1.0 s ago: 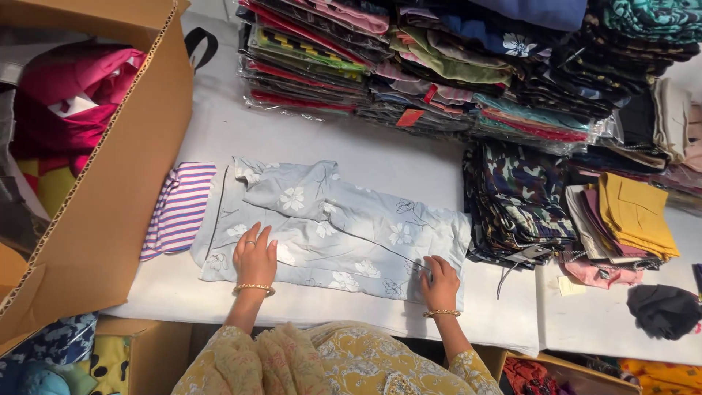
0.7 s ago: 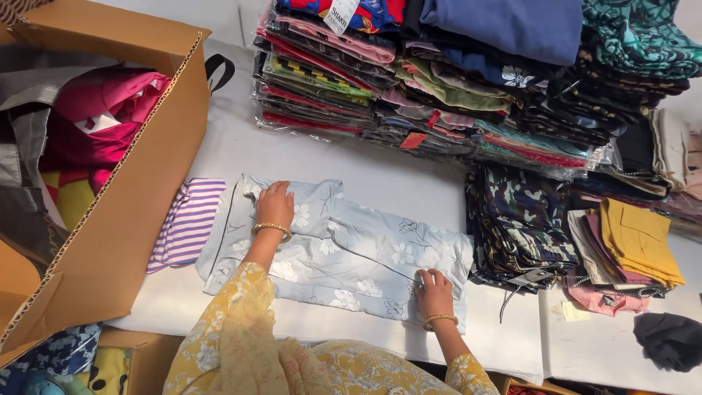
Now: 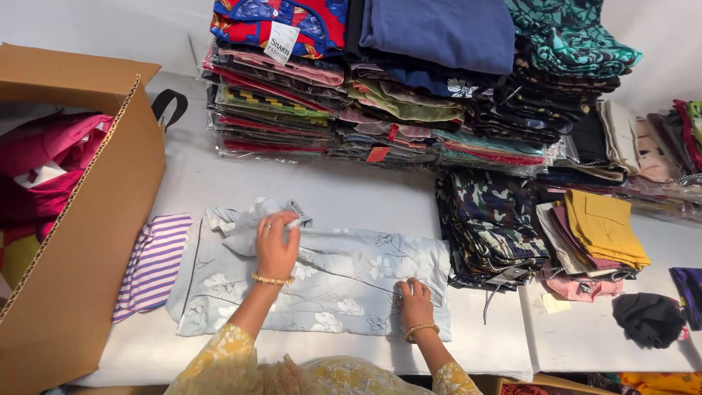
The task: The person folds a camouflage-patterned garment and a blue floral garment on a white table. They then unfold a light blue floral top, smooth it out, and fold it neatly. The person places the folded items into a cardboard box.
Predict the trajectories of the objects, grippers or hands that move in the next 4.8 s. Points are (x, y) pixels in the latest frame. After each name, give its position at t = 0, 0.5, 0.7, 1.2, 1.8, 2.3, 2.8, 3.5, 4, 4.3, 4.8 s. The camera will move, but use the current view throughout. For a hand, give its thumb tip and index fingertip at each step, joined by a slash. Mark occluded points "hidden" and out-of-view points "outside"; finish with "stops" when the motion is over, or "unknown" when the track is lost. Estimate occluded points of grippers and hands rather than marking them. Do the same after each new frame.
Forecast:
light blue floral top: (316, 274) (312, 277) (302, 277) (318, 276) (321, 274) (310, 276) (318, 270) (314, 267) (312, 278) stops
left hand: (294, 228)/(292, 221) (242, 312)/(244, 305) (230, 277)/(230, 270) (229, 241)/(210, 228) (231, 275)/(232, 249) (220, 239)/(221, 229) (225, 231)/(227, 217) (241, 258)/(246, 244) (224, 244)/(248, 250) (230, 246)/(247, 251) (230, 247)/(243, 251)
right hand: (400, 305)/(398, 285) (363, 271)/(364, 257) (315, 252)/(315, 239) (352, 330)/(347, 322) (432, 293)/(428, 285) (437, 254)/(433, 240) (437, 240)/(434, 233) (317, 316)/(306, 298) (355, 304)/(355, 296) (364, 310)/(366, 302) (307, 315)/(306, 306)

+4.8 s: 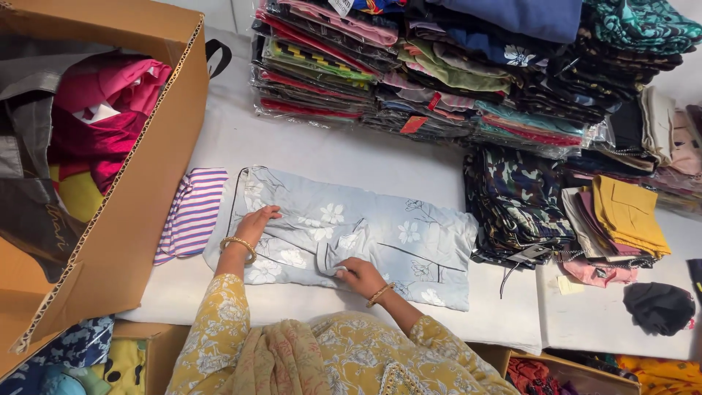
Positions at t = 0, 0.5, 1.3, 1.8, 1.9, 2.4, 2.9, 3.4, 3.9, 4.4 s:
light blue floral top: (346, 236) (343, 236) (342, 237) (343, 238) (343, 238) (338, 237) (331, 231) (325, 230) (318, 231) (304, 235)
left hand: (269, 204)/(278, 210) (277, 206)/(282, 211) (281, 221)/(278, 209) (333, 251)/(331, 227) (341, 265)/(342, 240) (312, 288)/(309, 265) (342, 289)/(342, 266) (401, 314)/(410, 295) (400, 317)/(407, 295) (399, 313)/(415, 298)
right hand: (339, 276)/(338, 268) (464, 248)/(469, 231) (442, 247)/(447, 239) (448, 251)/(474, 253) (442, 251)/(463, 255) (438, 247)/(452, 238) (448, 233)/(445, 227) (427, 208)/(424, 204) (391, 232)/(382, 216) (407, 206)/(417, 194)

